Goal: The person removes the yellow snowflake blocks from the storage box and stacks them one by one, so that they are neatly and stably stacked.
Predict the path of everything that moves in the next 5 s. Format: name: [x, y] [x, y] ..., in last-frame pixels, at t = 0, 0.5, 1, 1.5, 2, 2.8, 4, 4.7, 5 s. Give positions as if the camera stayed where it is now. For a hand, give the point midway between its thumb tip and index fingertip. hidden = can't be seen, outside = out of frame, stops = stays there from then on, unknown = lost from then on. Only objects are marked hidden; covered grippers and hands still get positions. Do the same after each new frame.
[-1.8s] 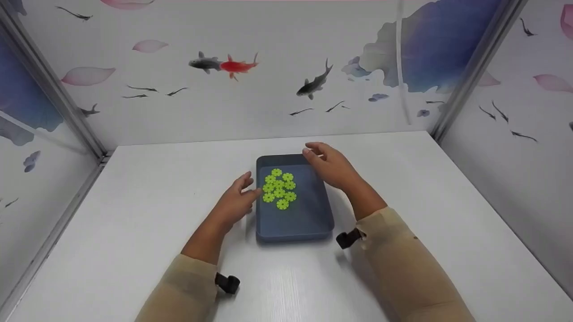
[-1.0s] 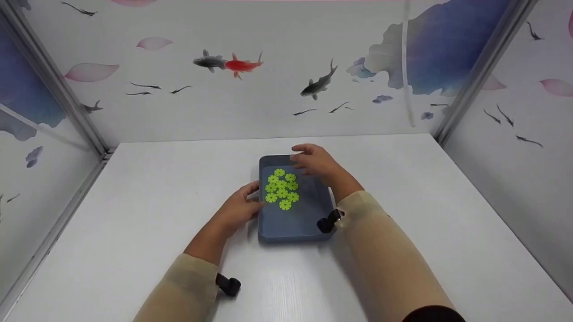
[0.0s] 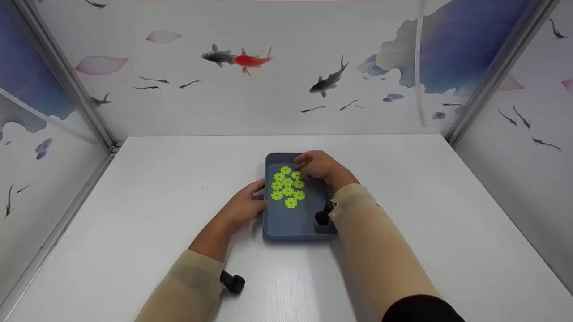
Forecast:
yellow snowflake block: [296, 175] [296, 175] [296, 174] [298, 172] [295, 168] [313, 155] [357, 166] [358, 174] [356, 177]
right hand: [302, 170] [302, 171] [301, 172] [300, 173] [301, 165] [320, 153] [363, 164] [365, 173] [365, 175]

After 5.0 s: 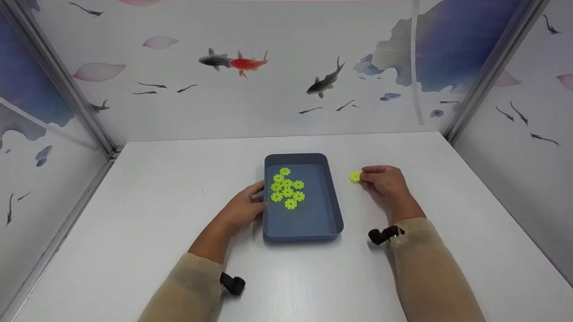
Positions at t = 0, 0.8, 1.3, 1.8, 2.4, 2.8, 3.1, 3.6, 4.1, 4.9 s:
right hand: [364, 174] [366, 176] [364, 171] [352, 164] [331, 166] [315, 165] [304, 166] [299, 171] [300, 180] [300, 184]

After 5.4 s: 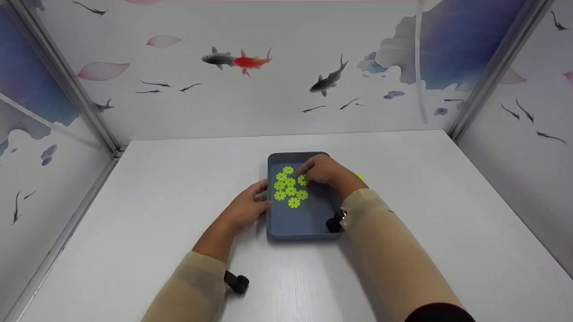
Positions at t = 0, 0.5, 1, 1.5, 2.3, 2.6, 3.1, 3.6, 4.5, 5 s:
yellow snowflake block: [303, 180] [298, 168] [314, 161] [341, 158] [359, 166] [362, 171] [360, 175] [359, 176] [357, 177] hidden
right hand: [305, 178] [304, 165] [320, 157] [348, 154] [366, 164] [369, 170] [368, 174] [368, 175] [361, 165] [330, 162]

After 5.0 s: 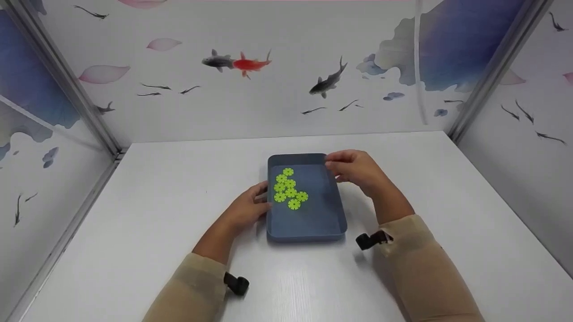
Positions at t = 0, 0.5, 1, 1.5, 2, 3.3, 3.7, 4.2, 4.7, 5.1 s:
yellow snowflake block: [302, 196] [302, 196] [302, 196] [302, 196] [302, 196] [302, 192] [299, 183] [316, 174] [342, 168] [353, 165]
right hand: [330, 163] [307, 169] [300, 171] [301, 175] [304, 189] [306, 189] [305, 180] [321, 173] [347, 166] [358, 164]

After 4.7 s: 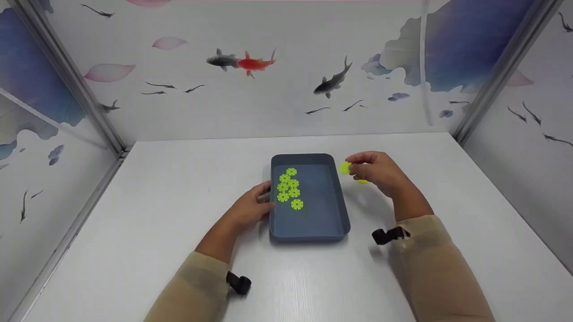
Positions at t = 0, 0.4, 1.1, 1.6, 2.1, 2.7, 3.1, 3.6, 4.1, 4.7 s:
yellow snowflake block: [346, 168] [357, 166] [364, 173] [364, 176] stops
right hand: [351, 167] [362, 165] [372, 171] [373, 173] [373, 175] [372, 175] [373, 174] [363, 167] [338, 166] [309, 158]

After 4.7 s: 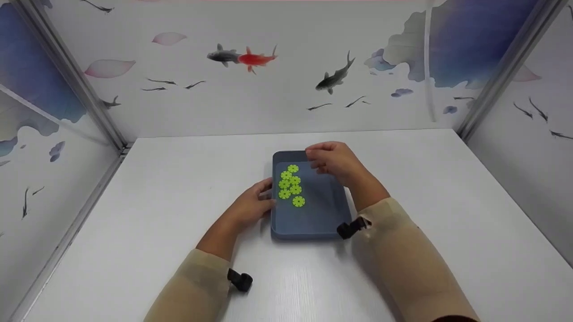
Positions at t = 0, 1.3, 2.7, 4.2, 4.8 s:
yellow snowflake block: [293, 168] [293, 168] [294, 169] [289, 158] [307, 151]
right hand: [310, 154] [301, 165] [299, 168] [298, 154] [315, 148]

